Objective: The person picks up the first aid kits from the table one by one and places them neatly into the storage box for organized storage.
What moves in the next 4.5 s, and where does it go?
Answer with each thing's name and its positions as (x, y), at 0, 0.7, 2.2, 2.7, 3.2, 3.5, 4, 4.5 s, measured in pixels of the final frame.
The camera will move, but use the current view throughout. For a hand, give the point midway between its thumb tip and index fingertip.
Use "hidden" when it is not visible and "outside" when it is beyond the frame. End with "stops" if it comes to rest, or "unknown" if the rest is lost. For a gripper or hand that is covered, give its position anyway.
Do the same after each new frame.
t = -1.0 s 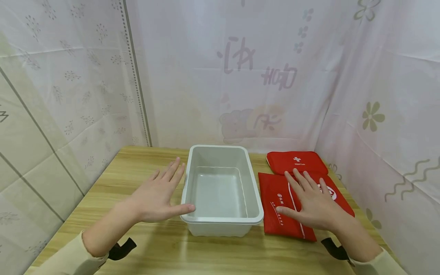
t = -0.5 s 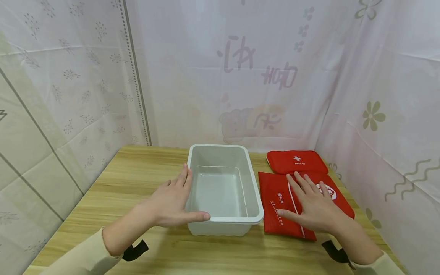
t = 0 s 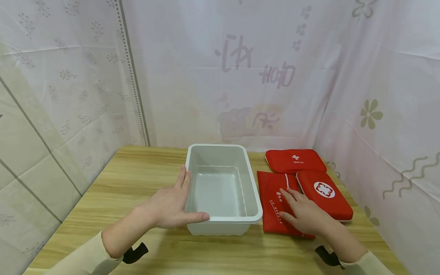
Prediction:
flat red pouch with white stripe: (282, 203) (278, 202) (280, 223) (280, 225) (280, 226) (283, 225) (284, 222) (288, 214)
right hand: (288, 205) (277, 214) (276, 235) (293, 207) (292, 203) (294, 203) (294, 200) (299, 190)

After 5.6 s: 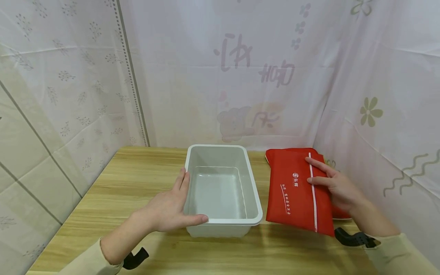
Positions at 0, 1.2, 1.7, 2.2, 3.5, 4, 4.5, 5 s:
flat red pouch with white stripe: (298, 189) (285, 162) (258, 161) (233, 165) (212, 185) (212, 187) (214, 191) (218, 196)
right hand: (316, 166) (305, 138) (274, 136) (246, 140) (221, 162) (222, 165) (234, 163) (270, 150)

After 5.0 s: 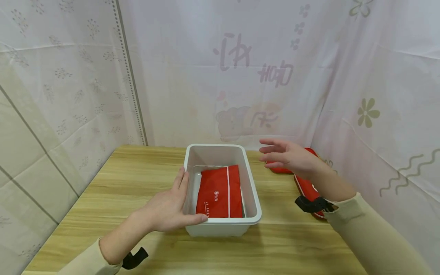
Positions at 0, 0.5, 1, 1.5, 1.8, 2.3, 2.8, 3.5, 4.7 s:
red hard case with round white emblem: (309, 191) (309, 191) (309, 191) (309, 191) (324, 193) (321, 196) (313, 199) (301, 200) (291, 205)
right hand: (269, 150) (297, 154) (324, 162) (331, 182) (332, 186) (330, 189) (324, 192) (311, 194) (301, 199)

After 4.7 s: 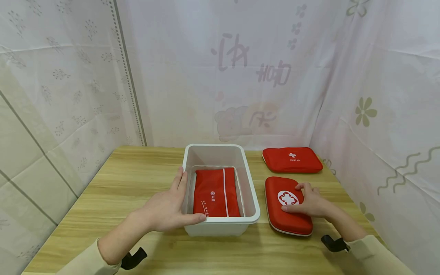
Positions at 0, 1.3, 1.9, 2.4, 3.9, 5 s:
red hard case with round white emblem: (288, 203) (286, 206) (287, 202) (288, 201) (276, 165) (231, 159)
right hand: (299, 198) (295, 186) (292, 175) (293, 174) (280, 137) (235, 130)

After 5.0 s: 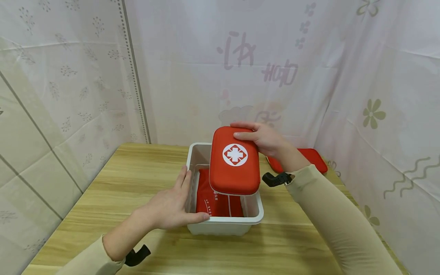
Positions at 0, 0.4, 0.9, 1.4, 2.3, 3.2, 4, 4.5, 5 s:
red hard case with round white emblem: (235, 159) (225, 164) (217, 175) (215, 178) (215, 192) stops
red zippered first aid bag with white cross: (307, 159) (307, 159) (307, 159) (307, 159) (307, 159) (307, 159) (299, 159) (298, 160) (295, 164)
right hand: (240, 130) (229, 136) (220, 146) (219, 150) (228, 156) (270, 140) (289, 159) (288, 164) (286, 173)

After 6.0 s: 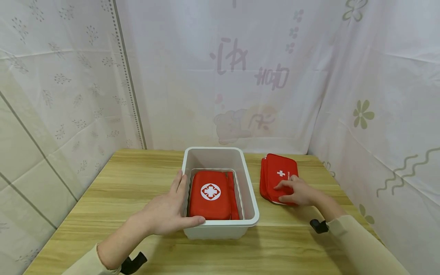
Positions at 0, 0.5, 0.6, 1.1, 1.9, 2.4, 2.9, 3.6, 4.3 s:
red zippered first aid bag with white cross: (280, 178) (279, 186) (280, 188) (279, 196) (281, 198) (282, 198) (284, 197) (282, 195) (288, 179)
right hand: (286, 197) (286, 209) (286, 212) (287, 221) (299, 172) (296, 179) (297, 171) (295, 169) (305, 152)

